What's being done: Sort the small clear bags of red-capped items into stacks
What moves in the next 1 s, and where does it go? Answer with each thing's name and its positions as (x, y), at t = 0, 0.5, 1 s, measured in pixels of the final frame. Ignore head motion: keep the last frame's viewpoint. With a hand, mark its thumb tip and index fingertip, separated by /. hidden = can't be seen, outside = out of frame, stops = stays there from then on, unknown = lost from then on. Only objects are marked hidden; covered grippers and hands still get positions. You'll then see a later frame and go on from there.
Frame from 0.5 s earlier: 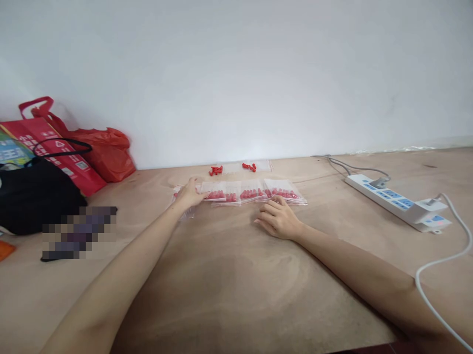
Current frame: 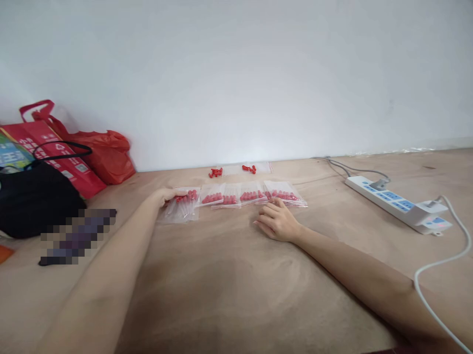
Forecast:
clear bag of red-capped tubes: (175, 207) (166, 207) (215, 185)
right hand: (257, 222)/(262, 224) (257, 222)/(261, 224) (231, 200)/(238, 177)

